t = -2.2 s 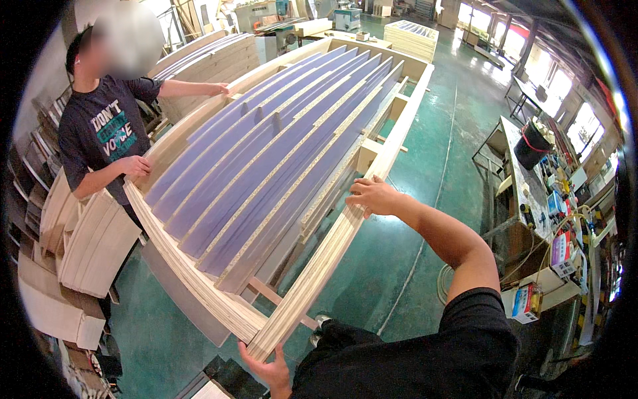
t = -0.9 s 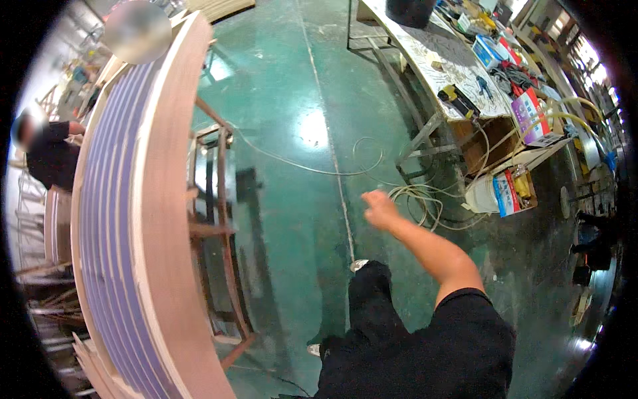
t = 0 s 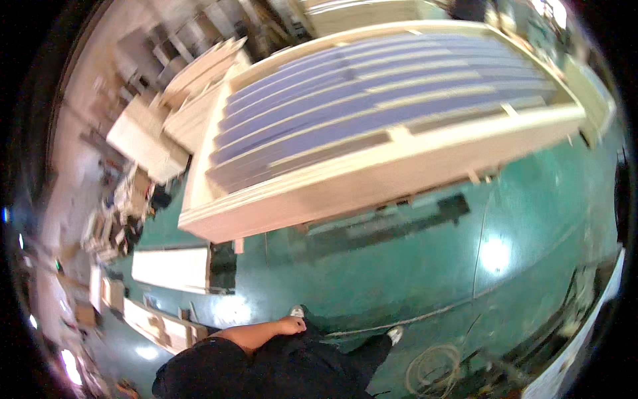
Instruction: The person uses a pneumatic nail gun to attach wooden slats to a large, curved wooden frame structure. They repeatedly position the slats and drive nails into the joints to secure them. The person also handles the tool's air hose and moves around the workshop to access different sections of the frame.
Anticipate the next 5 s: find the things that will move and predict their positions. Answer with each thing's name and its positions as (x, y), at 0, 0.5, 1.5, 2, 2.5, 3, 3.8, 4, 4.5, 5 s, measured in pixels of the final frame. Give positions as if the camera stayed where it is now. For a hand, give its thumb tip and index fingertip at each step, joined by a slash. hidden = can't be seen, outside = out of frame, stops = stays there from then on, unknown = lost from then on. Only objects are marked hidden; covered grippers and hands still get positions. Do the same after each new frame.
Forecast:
yellow pneumatic nail gun: (424, 375) (330, 333) (240, 291) (212, 302) (150, 279) (129, 213) (154, 195) (163, 195) (164, 208) (174, 210)
long pale air hose: (434, 371) (392, 352) (342, 345) (327, 362) (234, 318) (191, 232) (206, 222) (216, 217) (218, 225) (236, 248)
left hand: (304, 329)/(303, 328) (202, 232)/(202, 218) (202, 219)/(206, 225) (207, 224)/(212, 227) (206, 216)/(210, 216) (201, 208)/(213, 209) (210, 217)/(208, 231) (212, 212)/(205, 230) (215, 219)/(206, 233) (209, 209)/(207, 229)
right hand: (477, 357)/(483, 353) (364, 345)/(368, 345) (255, 309)/(268, 313) (226, 312)/(232, 318) (185, 308)/(190, 313) (146, 247)/(150, 255) (171, 218)/(175, 228) (172, 212)/(178, 226) (171, 216)/(176, 231) (198, 223)/(200, 247)

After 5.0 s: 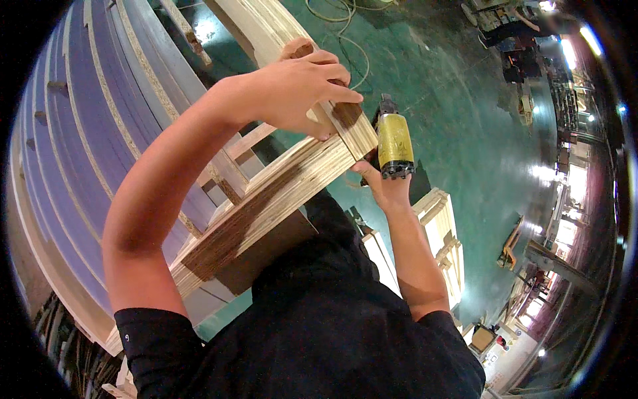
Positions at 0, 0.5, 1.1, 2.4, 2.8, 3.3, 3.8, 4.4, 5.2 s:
yellow pneumatic nail gun: (394, 143) (395, 144) (433, 154) (394, 158) (397, 168) (405, 209) (350, 233) (347, 235) (339, 51)
long pale air hose: (344, 28) (343, 23) (327, 19) (300, 10) (304, 11) (341, 23) (374, 62) (394, 84) (416, 71)
left hand: (315, 142)/(354, 95) (305, 166)/(356, 93) (306, 167)/(353, 94) (310, 171)/(353, 101) (310, 167)/(355, 99) (312, 155)/(348, 104) (267, 212)/(249, 167) (260, 199)/(234, 163) (295, 179)/(262, 160)
right hand: (349, 167)/(377, 143) (355, 162)/(379, 143) (401, 170)/(407, 157) (376, 187)/(380, 158) (378, 195)/(380, 168) (386, 229)/(391, 207) (342, 244)/(346, 231) (341, 244)/(344, 235) (322, 61)/(331, 52)

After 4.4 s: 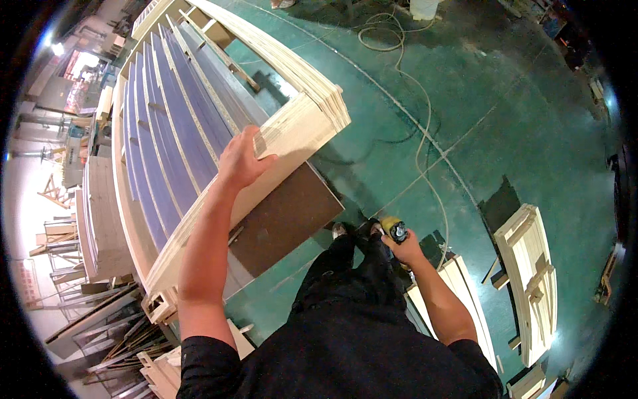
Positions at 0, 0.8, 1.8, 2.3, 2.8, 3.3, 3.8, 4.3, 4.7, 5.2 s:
yellow pneumatic nail gun: (393, 229) (323, 51) (385, 118) (350, 222) (321, 294) (282, 334) (180, 321) (149, 299) (148, 299) (143, 295)
long pale air hose: (402, 68) (395, 42) (348, 31) (402, 201) (320, 248) (293, 279) (181, 304) (146, 291) (148, 286) hidden
left hand: (273, 156)/(256, 131) (297, 139)/(273, 127) (298, 132)/(279, 118) (192, 249)/(184, 244) (161, 292)/(146, 272) (152, 273)/(154, 271) (155, 278)/(157, 278) stops
right hand: (383, 237)/(392, 231) (308, 60)/(323, 55) (375, 122)/(380, 123) (409, 284)/(412, 288) (312, 300)/(322, 298) (274, 337)/(285, 334) (177, 324)/(181, 315) (149, 303)/(150, 296) (148, 302)/(150, 297) (143, 300)/(145, 294)

